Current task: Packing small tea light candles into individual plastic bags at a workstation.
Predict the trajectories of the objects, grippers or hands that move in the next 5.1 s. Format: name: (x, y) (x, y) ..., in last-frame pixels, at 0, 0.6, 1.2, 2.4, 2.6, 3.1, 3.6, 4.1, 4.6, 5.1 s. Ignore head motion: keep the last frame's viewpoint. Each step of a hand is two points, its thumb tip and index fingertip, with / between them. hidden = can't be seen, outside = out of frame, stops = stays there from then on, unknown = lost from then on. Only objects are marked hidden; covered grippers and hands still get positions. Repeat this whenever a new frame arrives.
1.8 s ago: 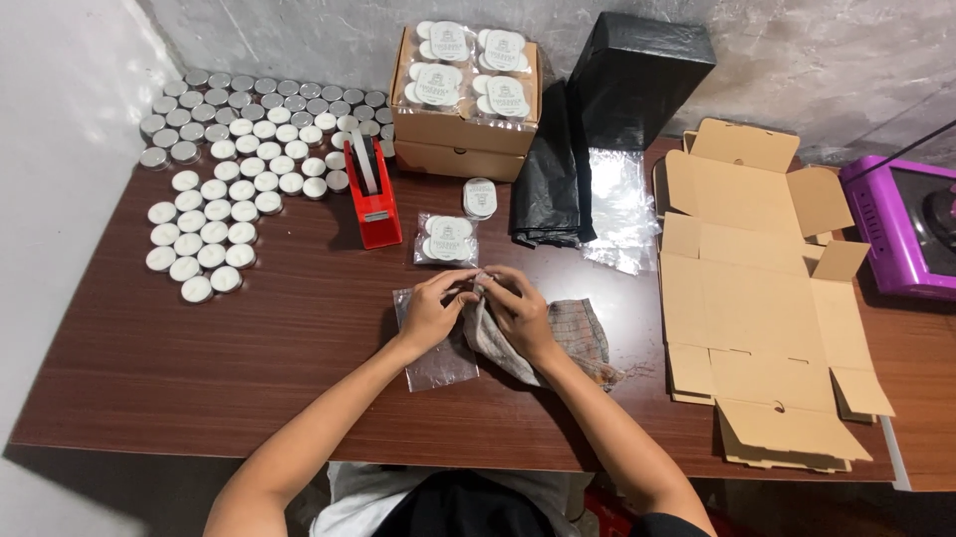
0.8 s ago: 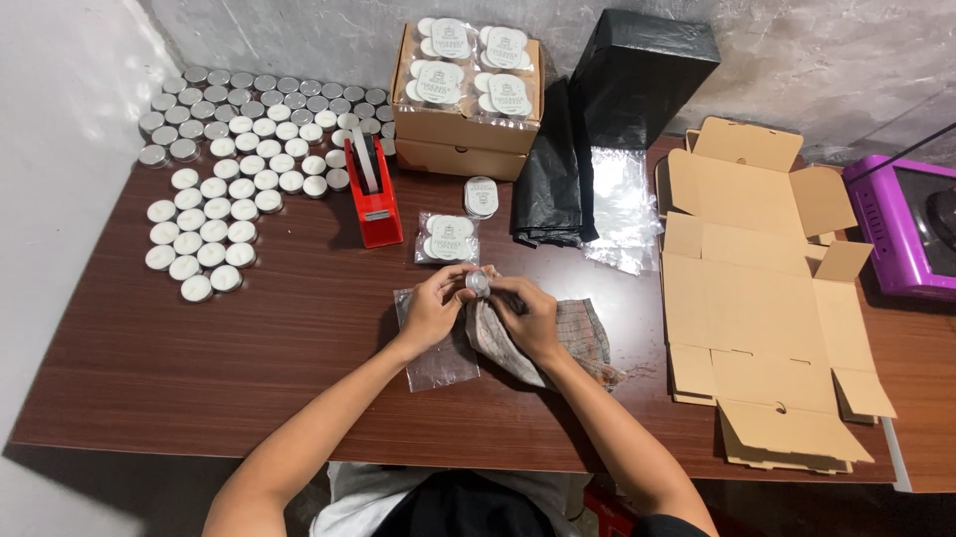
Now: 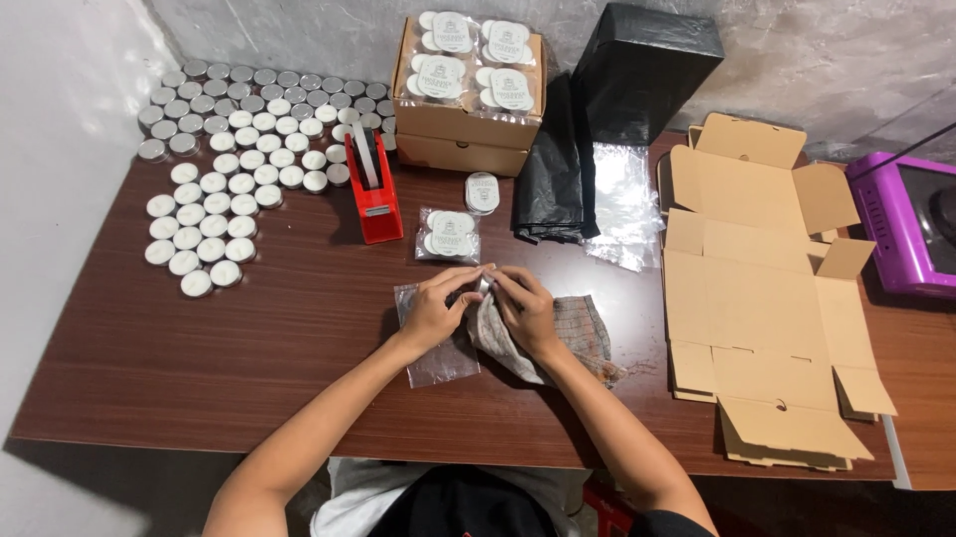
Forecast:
checked gray cloth: (544, 337) (543, 337) (541, 339) (559, 317) stops
clear plastic bag: (438, 337) (438, 337) (438, 337) (436, 329) (440, 319) (444, 306) (446, 307) (439, 303) (438, 304) (435, 312)
white tea light candle: (484, 283) (475, 277) (482, 287) (451, 322) (452, 318) (455, 313) (444, 332) (442, 323) (443, 296) (443, 296)
left hand: (482, 292)/(483, 272) (478, 283)/(475, 259) (486, 296)/(484, 273) (439, 390)/(436, 359) (437, 366)/(435, 359) (425, 346)/(430, 341) (429, 341)/(433, 334) (429, 339)/(434, 333) (427, 343)/(428, 340) (428, 361)/(427, 356)
right hand: (494, 280)/(487, 271) (487, 286)/(482, 275) (481, 297)/(479, 289) (459, 331)/(457, 319) (456, 328)/(458, 315) (462, 320)/(463, 308) (447, 342)/(450, 342) (444, 340)/(451, 337) (436, 354)/(445, 346) (446, 338)/(451, 316)

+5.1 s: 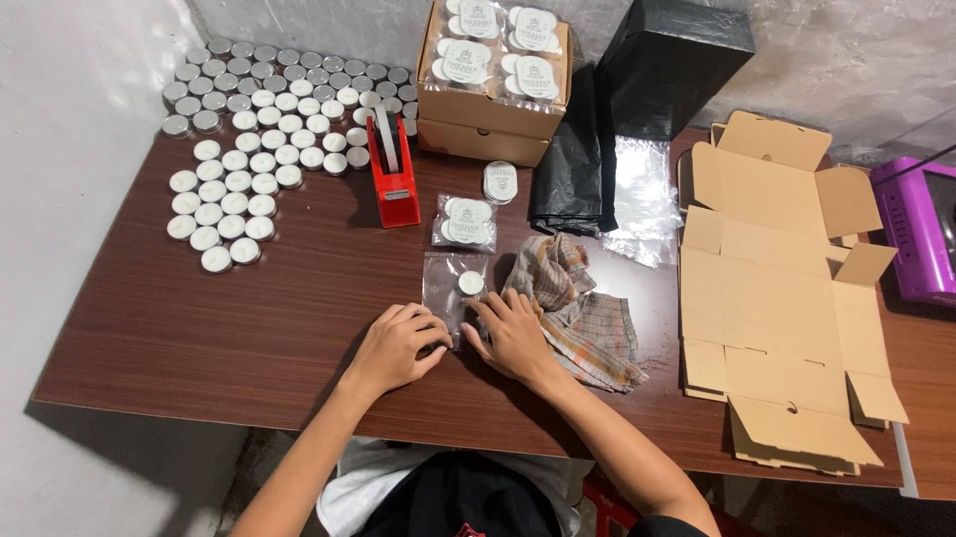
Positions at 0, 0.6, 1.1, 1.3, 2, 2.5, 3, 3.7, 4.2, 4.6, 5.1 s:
white tea light candle: (260, 228) (260, 228) (260, 228) (260, 228) (260, 228) (260, 228) (260, 230) (304, 241) (385, 237) (510, 261) (511, 257)
left hand: (445, 347)/(444, 342) (447, 352)/(448, 339) (451, 355)/(451, 338) (450, 355)/(449, 339) (448, 359)/(448, 345) (442, 366)/(445, 353) (274, 233)/(263, 222) (313, 249)/(310, 231) (392, 251)/(388, 227) (512, 273)/(512, 249) (516, 265)/(512, 249)
right hand: (464, 325)/(469, 304) (467, 323)/(479, 296) (468, 325)/(472, 294) (464, 321)/(469, 295) (457, 327)/(456, 286) (456, 331)/(452, 287) (457, 331)/(455, 284) (552, 268)/(564, 240) (542, 262)/(546, 264) (520, 263)/(523, 254) (523, 261)/(518, 252)

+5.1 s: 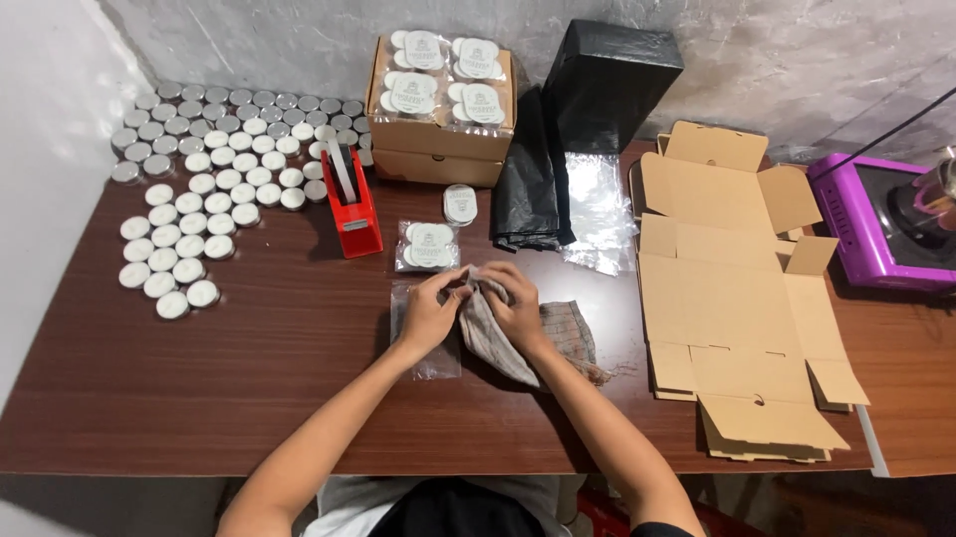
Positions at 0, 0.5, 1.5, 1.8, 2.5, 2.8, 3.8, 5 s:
right hand: (481, 280)/(474, 272) (471, 289)/(465, 283) (468, 294)/(466, 293) (473, 290)/(476, 278) (477, 286)/(469, 274) (480, 286)/(469, 274) (468, 298)/(468, 292) (482, 284)/(472, 272)

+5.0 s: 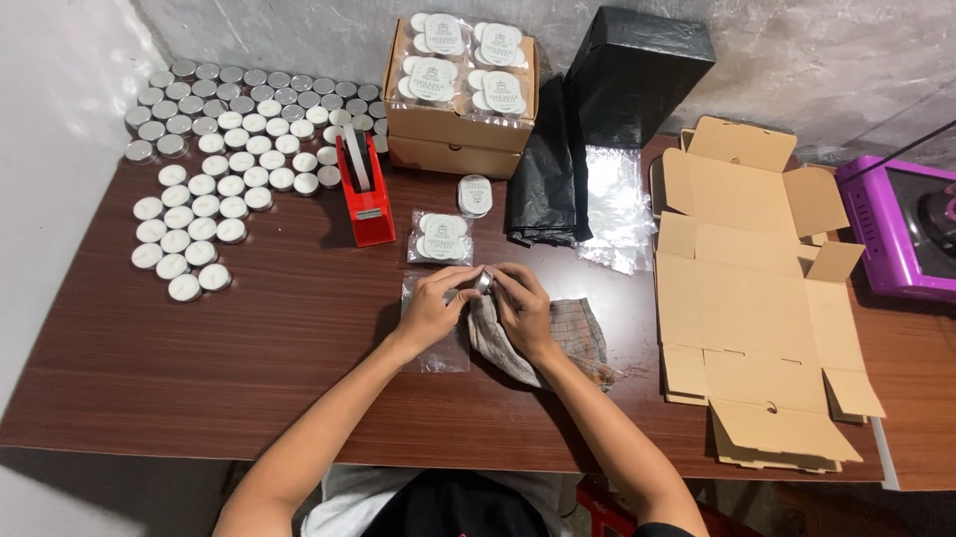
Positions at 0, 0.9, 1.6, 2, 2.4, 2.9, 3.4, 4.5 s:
right hand: (496, 279)/(487, 266) (485, 290)/(480, 272) (488, 286)/(488, 277) (494, 277)/(485, 269) (496, 277)/(484, 267) (482, 285)/(469, 273) (485, 291)/(484, 286) (477, 293)/(483, 275)

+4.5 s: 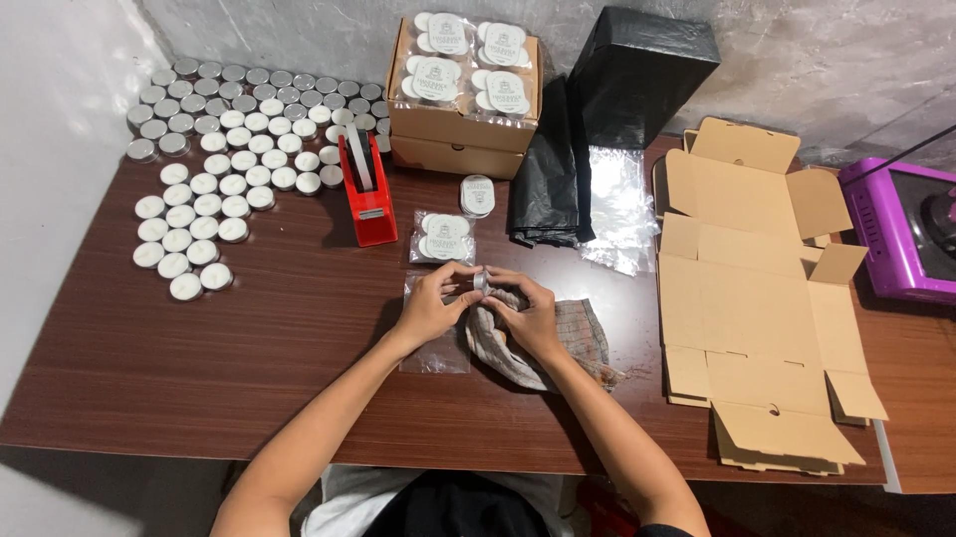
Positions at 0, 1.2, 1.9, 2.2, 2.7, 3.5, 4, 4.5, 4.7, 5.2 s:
right hand: (480, 293)/(487, 275) (483, 297)/(497, 291) (491, 289)/(494, 283) (487, 297)/(482, 274) (483, 297)/(484, 268) (481, 301)/(480, 270) (484, 297)/(490, 275) (488, 299)/(497, 289) (498, 282)/(495, 275) (493, 291)/(485, 285)

